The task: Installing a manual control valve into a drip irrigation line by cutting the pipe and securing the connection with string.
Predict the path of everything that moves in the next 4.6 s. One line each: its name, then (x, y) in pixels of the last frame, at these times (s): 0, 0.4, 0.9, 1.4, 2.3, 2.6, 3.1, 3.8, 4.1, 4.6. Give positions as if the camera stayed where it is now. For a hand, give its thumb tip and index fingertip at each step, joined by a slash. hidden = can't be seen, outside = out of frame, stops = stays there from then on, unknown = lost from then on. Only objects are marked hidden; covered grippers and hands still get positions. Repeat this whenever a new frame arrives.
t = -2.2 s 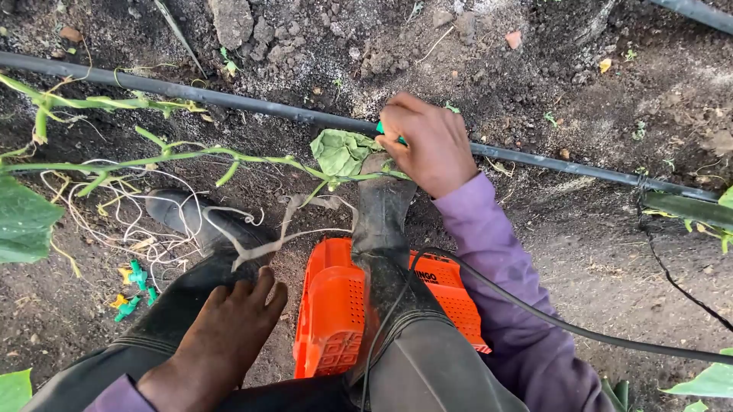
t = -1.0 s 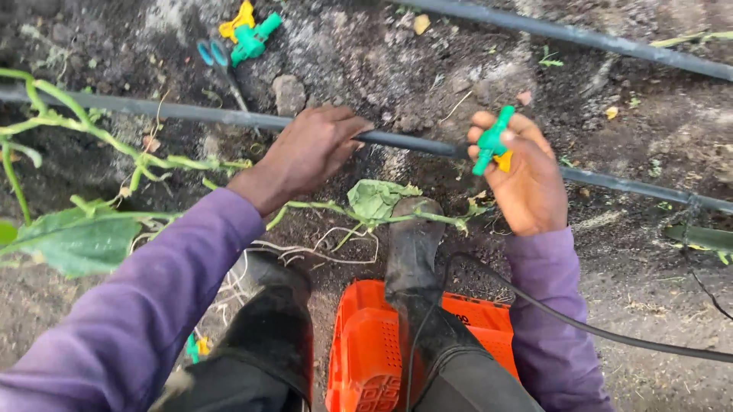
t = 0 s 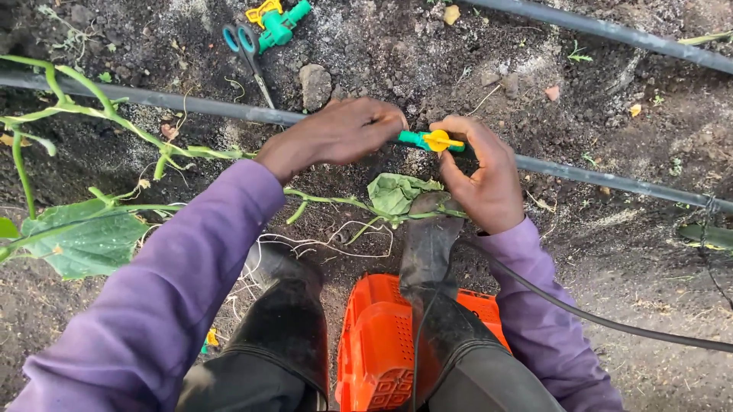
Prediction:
black drip irrigation pipe: (396, 136) (393, 135) (409, 139) stops
left hand: (402, 121)/(397, 134) (407, 98)/(400, 132) (413, 131)/(403, 142) (411, 130)/(406, 140) (411, 131)/(408, 135) (409, 131)/(406, 135) (409, 122)/(408, 137) (410, 127)/(402, 140) stops
right hand: (445, 151)/(434, 123) (446, 151)/(439, 122) (447, 147)/(450, 124) (445, 147)/(456, 122) (455, 142)/(460, 129) (453, 142)/(460, 131) (452, 143)/(461, 138) (454, 144)/(457, 130) (462, 142)/(462, 127) (461, 150)/(472, 146)

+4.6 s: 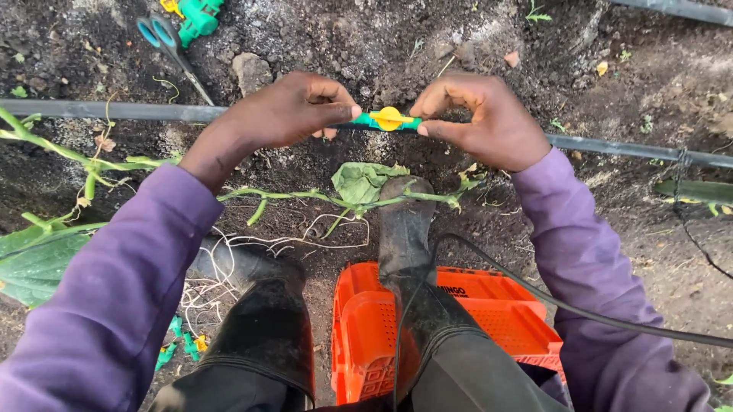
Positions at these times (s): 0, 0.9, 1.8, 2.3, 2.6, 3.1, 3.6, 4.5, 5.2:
green valve with yellow handle: (387, 120) (389, 119) (390, 138) (401, 137) (523, 87) (592, 134) (586, 134) (520, 136) (517, 149)
black drip irrigation pipe: (364, 126) (366, 125) (384, 141) (387, 150) (396, 150) (418, 156) (360, 146) (312, 154) (326, 154)
left hand: (356, 111)/(355, 125) (359, 112)/(356, 126) (361, 129)/(357, 148) (359, 139)/(359, 152) (344, 152)/(357, 148) (340, 153)/(355, 146) (255, 144)/(294, 126) (196, 161)/(200, 123) (226, 157)/(236, 144)
right hand: (414, 129)/(425, 124) (415, 129)/(422, 118) (418, 151)/(418, 138) (431, 141)/(447, 131) (533, 118)/(555, 111) (579, 167)/(593, 162) (574, 171)/(585, 164) (515, 176)/(519, 171) (515, 187)/(500, 150)

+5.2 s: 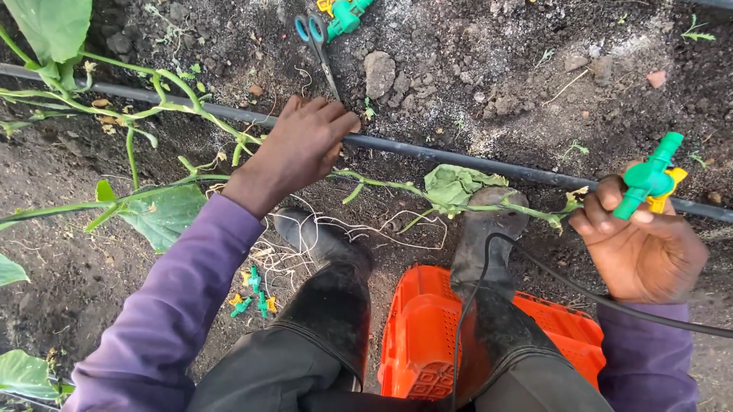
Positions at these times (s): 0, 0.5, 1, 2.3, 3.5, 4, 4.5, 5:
green valve with yellow handle: (651, 179) (515, 159) (431, 151) (433, 133) stops
black drip irrigation pipe: (429, 153) (429, 153) (407, 149) (416, 142) stops
left hand: (341, 142)/(352, 132) (369, 153)/(378, 137) (397, 136)/(402, 145) (409, 121)/(394, 141) (409, 120)/(398, 140) stops
right hand: (640, 218)/(628, 176) (503, 190)/(504, 164) (459, 167)/(445, 146) (458, 147)/(450, 125) (458, 144)/(456, 132) (457, 145)/(460, 132) stops

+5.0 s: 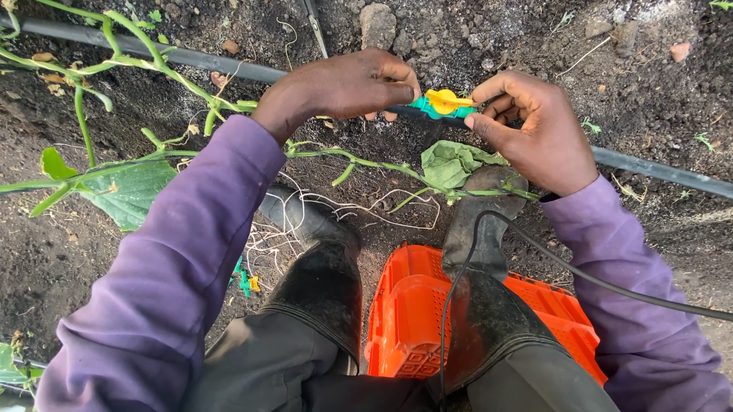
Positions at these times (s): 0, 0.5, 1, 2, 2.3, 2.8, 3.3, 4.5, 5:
left hand: (416, 91)/(404, 114) (418, 91)/(409, 114) (424, 110)/(412, 119) (420, 117)/(413, 121) (421, 115)/(416, 120) (425, 112)/(427, 105) stops
right hand: (466, 120)/(472, 108) (466, 122)/(470, 112) (466, 123)/(454, 100) stops

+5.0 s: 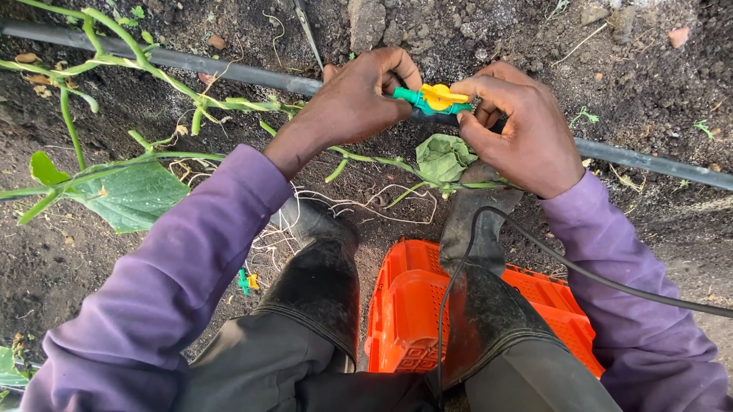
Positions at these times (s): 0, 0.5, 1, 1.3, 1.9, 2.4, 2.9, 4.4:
green valve with yellow handle: (435, 100) (434, 101) (430, 100) (426, 99) stops
left hand: (417, 110)/(415, 96) (400, 113)/(413, 95) (389, 115)/(412, 93) (389, 115)/(412, 94) (390, 113)/(404, 88) (385, 109)/(405, 86) (388, 111)/(405, 87) (406, 106)/(406, 92)

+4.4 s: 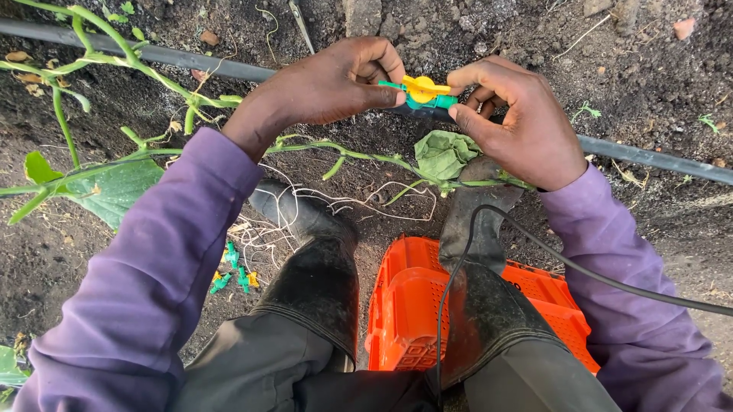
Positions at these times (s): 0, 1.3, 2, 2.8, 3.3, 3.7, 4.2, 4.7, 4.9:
green valve with yellow handle: (420, 94) (459, 105) (492, 106) (488, 115) stops
black drip irrigation pipe: (417, 111) (428, 114) (466, 121) (459, 121) (457, 121) stops
left hand: (403, 101)/(403, 86) (416, 114)/(414, 113) (434, 112)/(435, 120) (440, 103)/(434, 122) (442, 104)/(429, 123) (447, 106)/(430, 129) (442, 115)/(437, 125) (438, 112)/(441, 126) (437, 117)/(443, 125)
right hand: (455, 108)/(447, 85) (496, 118)/(483, 93) (522, 123)/(512, 92) (521, 132)/(514, 104) (520, 131)/(511, 105) (522, 130)/(511, 108) (517, 129)/(508, 110) (515, 128)/(502, 108) (518, 128)/(500, 108)

